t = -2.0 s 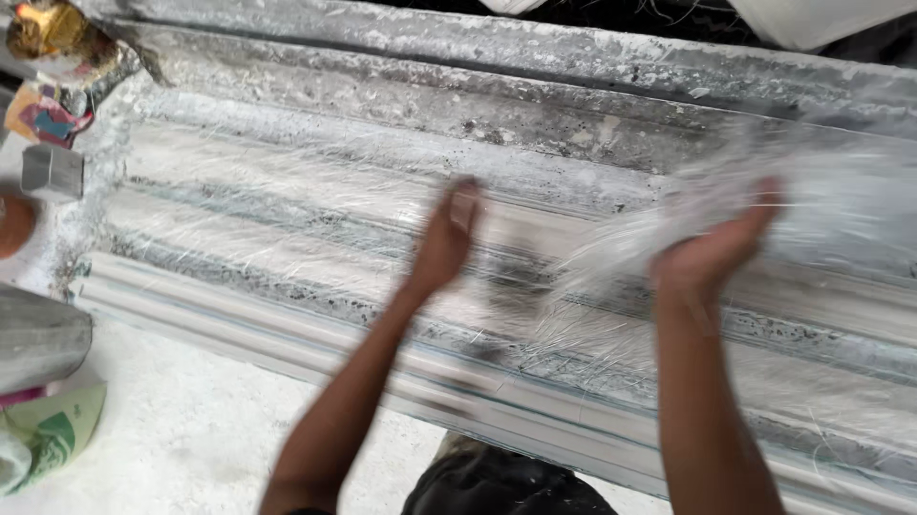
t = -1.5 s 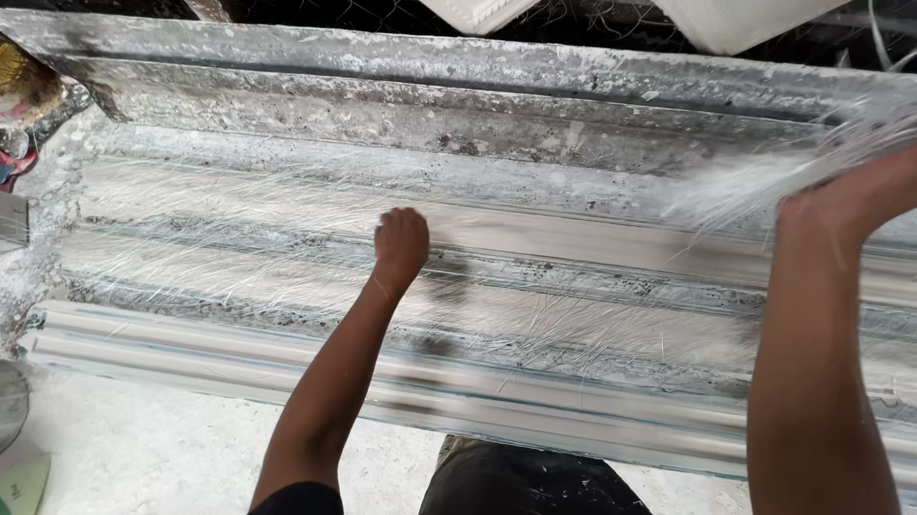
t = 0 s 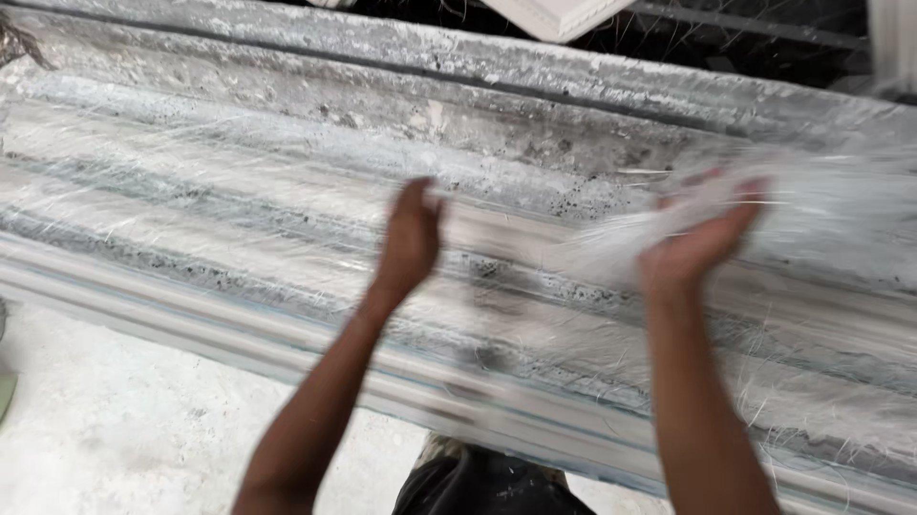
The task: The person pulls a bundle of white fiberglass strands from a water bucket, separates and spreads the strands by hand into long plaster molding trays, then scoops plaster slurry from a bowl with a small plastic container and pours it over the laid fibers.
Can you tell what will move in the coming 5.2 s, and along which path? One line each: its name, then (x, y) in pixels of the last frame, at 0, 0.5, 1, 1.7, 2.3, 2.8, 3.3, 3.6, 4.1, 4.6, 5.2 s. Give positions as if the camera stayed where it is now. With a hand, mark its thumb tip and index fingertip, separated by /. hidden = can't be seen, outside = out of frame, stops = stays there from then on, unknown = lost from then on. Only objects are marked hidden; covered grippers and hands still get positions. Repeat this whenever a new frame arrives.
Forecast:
bundle of short white fiberglass strands: (716, 200) (844, 205) (828, 254) outside outside outside outside outside outside outside outside
left hand: (437, 206)/(430, 186) (440, 223)/(426, 208) (544, 260)/(549, 262) (593, 272)/(600, 270) (718, 293)/(706, 298) (762, 313)/(759, 296) (692, 281)/(671, 254) (842, 342)/(836, 345) (886, 305)/(869, 305) outside outside
right hand: (762, 192)/(727, 169) outside/(914, 165) outside/(882, 224) outside outside outside outside outside outside outside outside

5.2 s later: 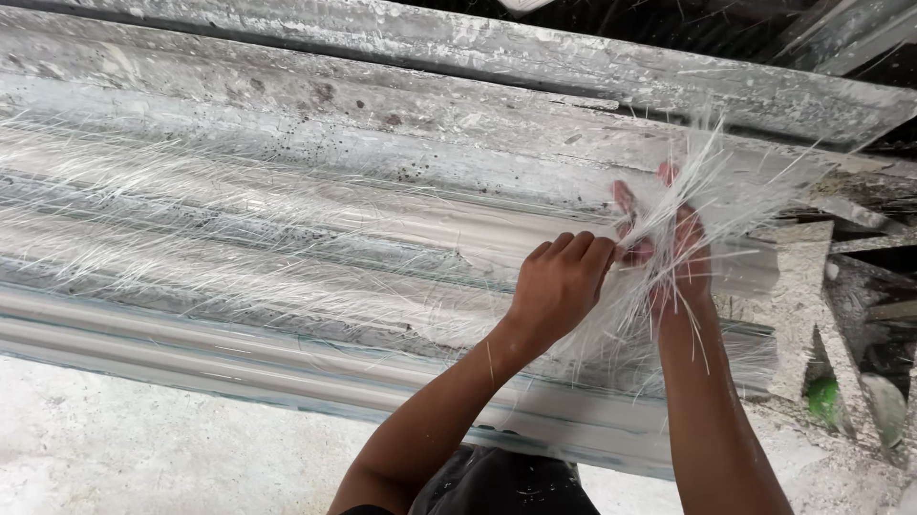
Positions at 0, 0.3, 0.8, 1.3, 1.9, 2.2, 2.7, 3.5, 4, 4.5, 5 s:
bundle of short white fiberglass strands: (666, 222) (661, 234) (685, 249) (682, 251) (677, 251) (680, 254) (700, 261) (626, 226) (760, 198) (761, 188) (659, 234)
left hand: (611, 255)/(602, 257) (592, 268)/(582, 268) (462, 222)/(455, 204) (445, 231)/(443, 221) (447, 228)/(444, 227) (449, 222)/(446, 220) (507, 76)/(524, 69) (523, 272)/(526, 254) (384, 218)/(383, 193) (474, 242)/(472, 246) (549, 276)/(551, 272)
right hand: (681, 206)/(668, 172) (661, 205)/(664, 182) (704, 204)/(694, 229) (700, 209)/(697, 198) (696, 210)/(687, 217) (699, 213)/(691, 223) (715, 222)/(713, 223) (648, 192)/(638, 176) (823, 160)/(800, 142) (825, 163)/(782, 152) (695, 198)/(680, 165)

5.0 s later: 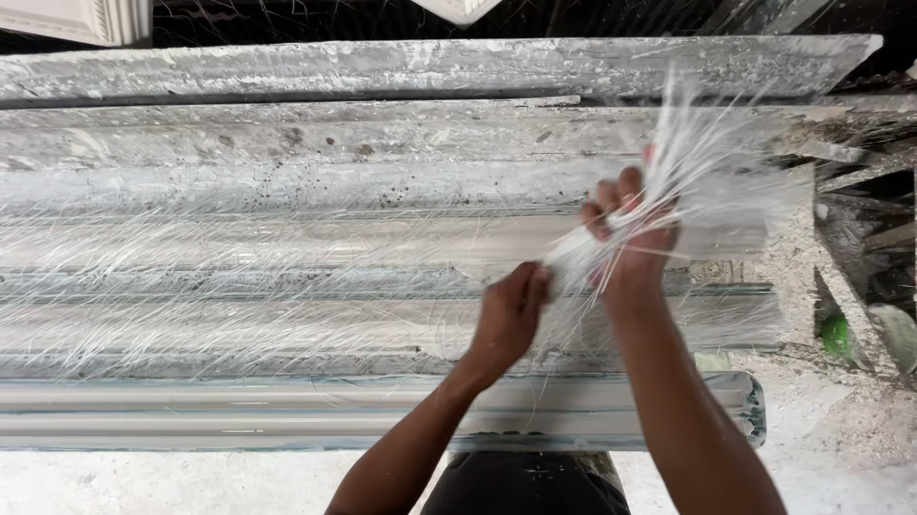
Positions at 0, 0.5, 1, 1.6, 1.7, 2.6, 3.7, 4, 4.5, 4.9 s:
bundle of short white fiberglass strands: (638, 215) (875, 161) outside outside outside outside outside outside (885, 206) outside
left hand: (540, 275)/(542, 269) (499, 234)/(468, 218) (531, 234)/(527, 235) (632, 231)/(627, 233) (571, 222)/(562, 227) (683, 228)/(652, 215) (688, 220)/(662, 233) (671, 219)/(651, 223) (769, 247)/(754, 247) (534, 218)/(522, 227)
right hand: (665, 173)/(645, 144) outside outside outside outside outside outside outside outside/(895, 129) outside

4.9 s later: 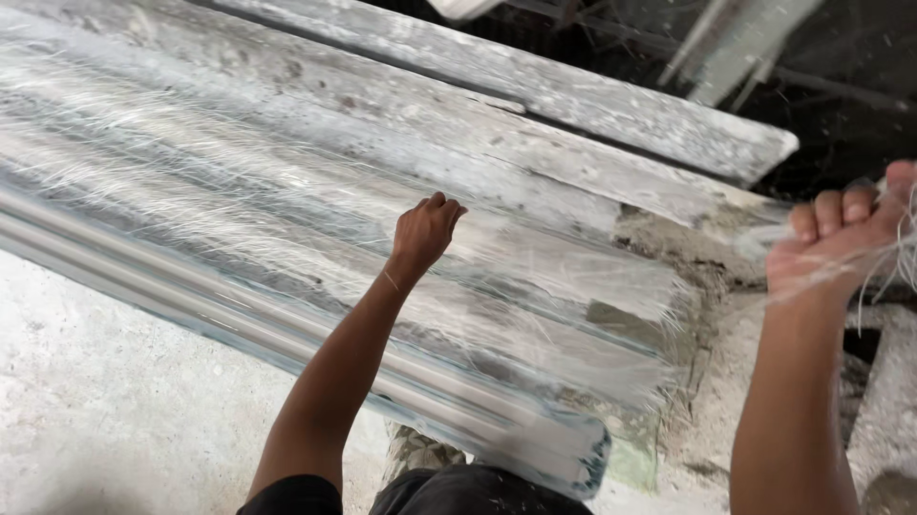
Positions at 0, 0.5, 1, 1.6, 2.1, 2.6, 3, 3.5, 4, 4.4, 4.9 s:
bundle of short white fiberglass strands: (860, 236) (552, 193) (233, 123) (231, 40) outside outside outside outside hidden hidden hidden
left hand: (466, 207)/(455, 213) (296, 151)/(303, 148) (186, 138)/(184, 107) (44, 57)/(53, 56) outside outside outside outside outside outside outside
right hand: (907, 189)/(883, 183) (567, 128)/(559, 122) (257, 77)/(245, 80) outside outside outside outside outside (86, 68)/(100, 75) outside outside

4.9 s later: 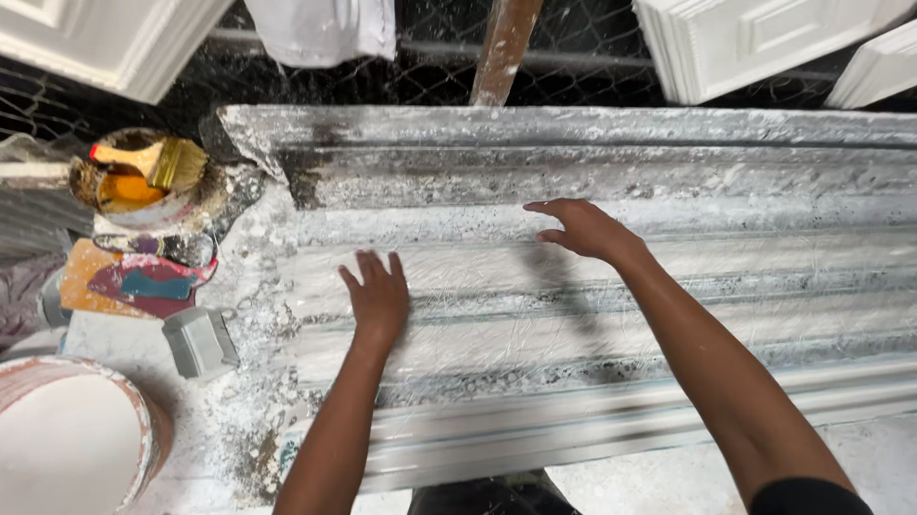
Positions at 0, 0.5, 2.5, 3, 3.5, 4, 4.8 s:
left hand: (408, 285)/(395, 245) (699, 436)/(729, 405) unknown
right hand: (536, 236)/(524, 208) (723, 307)/(658, 265) outside unknown

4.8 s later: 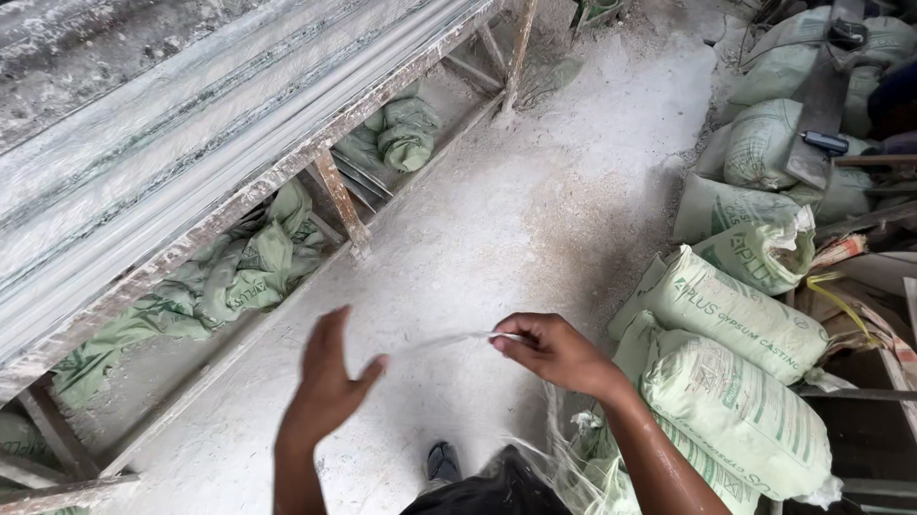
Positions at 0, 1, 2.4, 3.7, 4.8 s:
long thin hank of white fiberglass strands: (494, 336) (580, 134) (477, 44) (463, 81) (403, 127)
left hand: (390, 354)/(349, 301) (556, 78)/(547, 42) outside (397, 62)/(394, 74) (319, 128)/(317, 135)
right hand: (495, 348)/(494, 349) (587, 83)/(585, 87) outside outside (464, 33)/(466, 32)

